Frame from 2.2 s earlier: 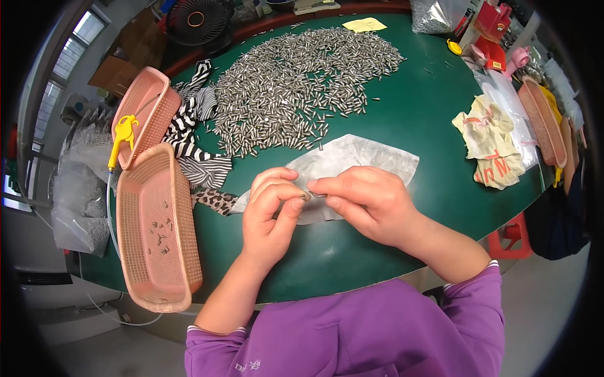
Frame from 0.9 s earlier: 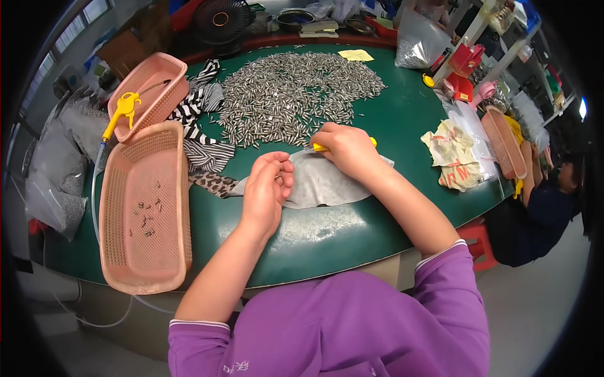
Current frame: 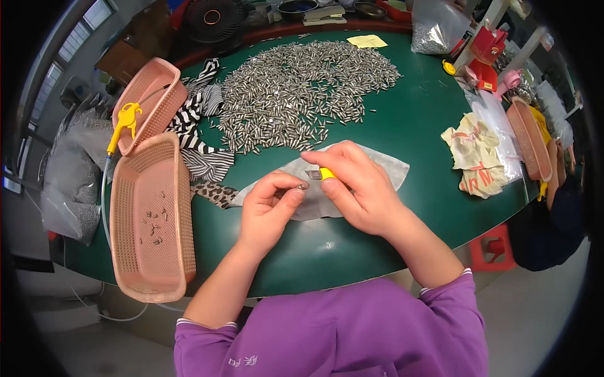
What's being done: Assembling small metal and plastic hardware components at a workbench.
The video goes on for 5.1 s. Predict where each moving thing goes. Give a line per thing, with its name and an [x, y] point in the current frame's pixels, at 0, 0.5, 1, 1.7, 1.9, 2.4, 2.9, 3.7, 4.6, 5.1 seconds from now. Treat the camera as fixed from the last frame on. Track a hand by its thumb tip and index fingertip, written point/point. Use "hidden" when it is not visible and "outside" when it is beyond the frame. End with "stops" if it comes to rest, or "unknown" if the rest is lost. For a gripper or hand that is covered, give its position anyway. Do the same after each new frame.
yellow utility knife: [332, 174] [316, 194] [311, 189] [314, 192] [313, 195] [317, 190] [313, 195] stops
small silver metal tip: [302, 187] [292, 189] [293, 188] [289, 187] [289, 187] [291, 187] [289, 190] [291, 192] stops
left hand: [301, 194]/[302, 187] [292, 194]/[292, 186] [293, 194]/[292, 188] [291, 191]/[289, 186] [289, 190]/[286, 184] [290, 190]/[290, 187] [288, 191]/[291, 188] [287, 192]/[290, 194] [287, 192]/[293, 197] [290, 193]/[296, 199]
right hand: [322, 186]/[310, 162] [315, 197]/[301, 182] [317, 191]/[304, 175] [314, 195]/[300, 181] [312, 197]/[300, 182] [317, 190]/[304, 176] [313, 198]/[299, 182] [314, 200]/[299, 183] [314, 202]/[301, 189] [319, 197]/[304, 181]

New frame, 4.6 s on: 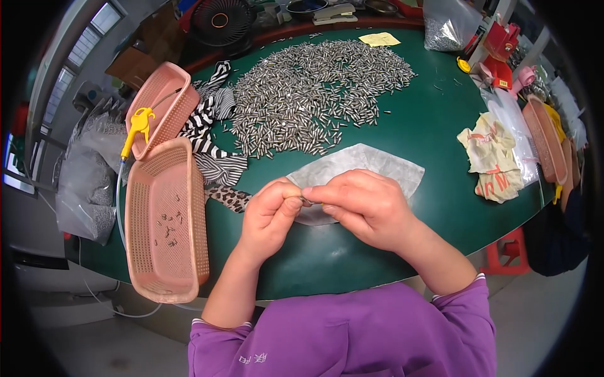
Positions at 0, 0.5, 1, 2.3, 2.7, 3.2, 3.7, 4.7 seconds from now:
yellow utility knife: [322, 204] [322, 200] [344, 194] [362, 166] [360, 151] [357, 150] stops
small silver metal tip: [305, 200] [306, 199] hidden [302, 177] hidden hidden hidden hidden
left hand: [299, 197]/[305, 203] [302, 199]/[308, 204] [302, 198]/[305, 201] [301, 181]/[305, 179] [150, 219]/[163, 215] [277, 188]/[276, 174] [298, 131]/[303, 121] [302, 178]/[304, 171]
right hand: [326, 208]/[312, 196] [331, 203]/[315, 188] [334, 208]/[315, 196] [340, 167]/[347, 162] [342, 151]/[351, 144] [346, 151]/[347, 143] stops

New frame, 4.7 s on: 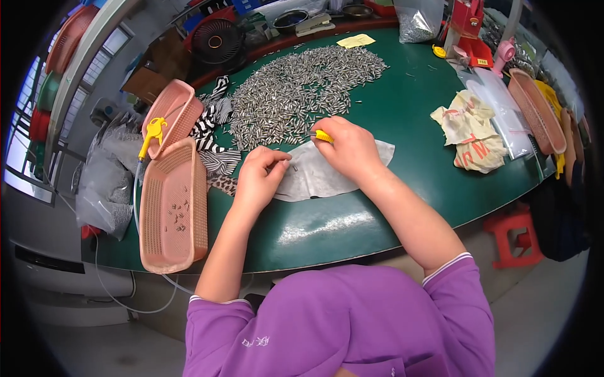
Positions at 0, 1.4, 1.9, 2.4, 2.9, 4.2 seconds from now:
yellow utility knife: [327, 138] [287, 177] [312, 166] [284, 177] hidden hidden
small silver metal tip: [287, 159] [272, 174] [272, 177] [270, 174] [272, 174] [275, 177]
left hand: [286, 165]/[289, 160] [275, 179]/[266, 171] [273, 179]/[267, 173] [271, 178]/[264, 172] [273, 178]/[267, 172] [277, 180]/[272, 175]
right hand: [316, 138]/[319, 132] [298, 179]/[279, 166] [302, 183]/[278, 168] [293, 186]/[276, 168] [299, 177]/[279, 162] [300, 167]/[284, 148]

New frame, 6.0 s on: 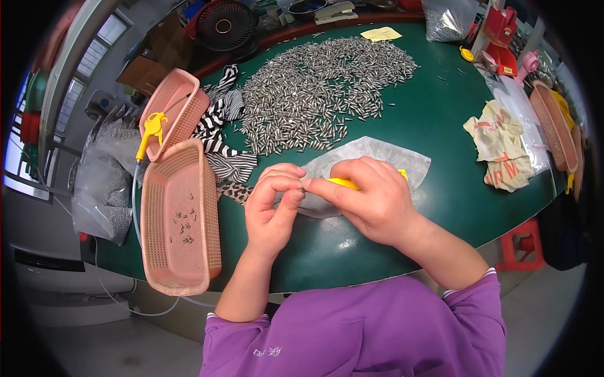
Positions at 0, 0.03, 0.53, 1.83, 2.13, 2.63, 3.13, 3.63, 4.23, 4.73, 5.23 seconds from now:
small silver metal tip: [302, 190] [304, 191] [301, 190] [300, 193] [301, 191] [300, 191] [300, 189] [308, 191] [301, 189] [297, 189] [276, 185]
left hand: [303, 191]/[298, 188] [304, 192]/[299, 189] [304, 191]/[297, 190] [304, 194]/[297, 192] [305, 193]/[298, 191] [303, 191]/[296, 190] [304, 191]/[298, 191] [306, 193]/[302, 192] [303, 191]/[299, 188] [301, 191]/[300, 188] [280, 189]/[272, 185]
right hand: [336, 196]/[313, 183] [335, 196]/[314, 181] [332, 201]/[311, 185] [331, 203]/[310, 188] [336, 199]/[311, 186] [329, 204]/[311, 188] [332, 197]/[313, 181] [335, 192]/[315, 175] [333, 201]/[312, 184] [345, 177]/[342, 163] [337, 185]/[324, 175]

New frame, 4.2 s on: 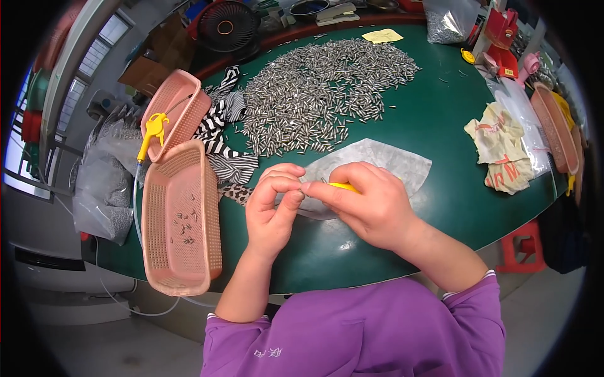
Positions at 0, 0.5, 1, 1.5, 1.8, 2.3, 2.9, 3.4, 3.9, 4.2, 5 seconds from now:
yellow utility knife: [349, 188] [353, 176] [354, 177] [354, 176] [351, 175] [355, 190] hidden hidden [370, 198] [371, 197] [376, 196]
small silver metal tip: [302, 191] [298, 191] [277, 187] hidden hidden hidden hidden hidden hidden hidden hidden
small silver metal tip: [323, 180] [323, 180] hidden hidden hidden [321, 195] [312, 203] [318, 208] stops
left hand: [304, 193]/[300, 190] [302, 193]/[301, 190] [281, 191]/[273, 186] [169, 225]/[156, 215] [303, 196]/[301, 179] [315, 201]/[314, 191] [319, 209]/[312, 200] [324, 213]/[317, 206] stops
right hand: [334, 203]/[313, 186] [346, 179]/[343, 165] [338, 187]/[325, 176] [336, 183]/[330, 174] [331, 179]/[330, 172] [326, 199]/[321, 186] [347, 203]/[332, 192] [345, 218]/[334, 208] stops

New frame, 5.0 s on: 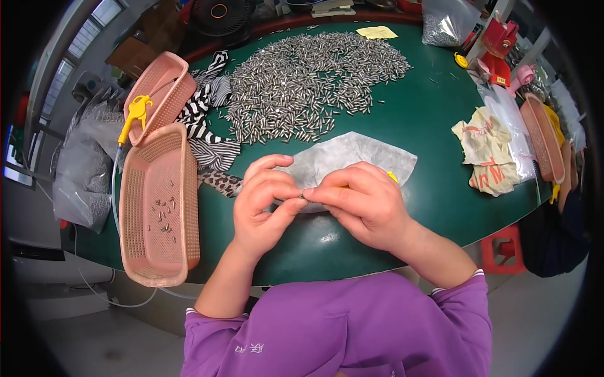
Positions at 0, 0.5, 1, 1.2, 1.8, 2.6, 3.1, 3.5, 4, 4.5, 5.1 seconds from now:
yellow utility knife: [361, 188] [363, 187] [360, 178] [364, 187] [364, 172] [356, 181] [365, 187] [368, 182] [371, 177] [356, 185] hidden
right hand: [329, 206]/[315, 195] [331, 204]/[316, 192] [333, 196]/[319, 183] [331, 204]/[315, 192] [341, 186]/[328, 172] [332, 198]/[320, 187] [330, 199]/[320, 190] [328, 203]/[319, 191] [337, 191]/[327, 178] [331, 201]/[321, 189] [332, 202]/[323, 192]

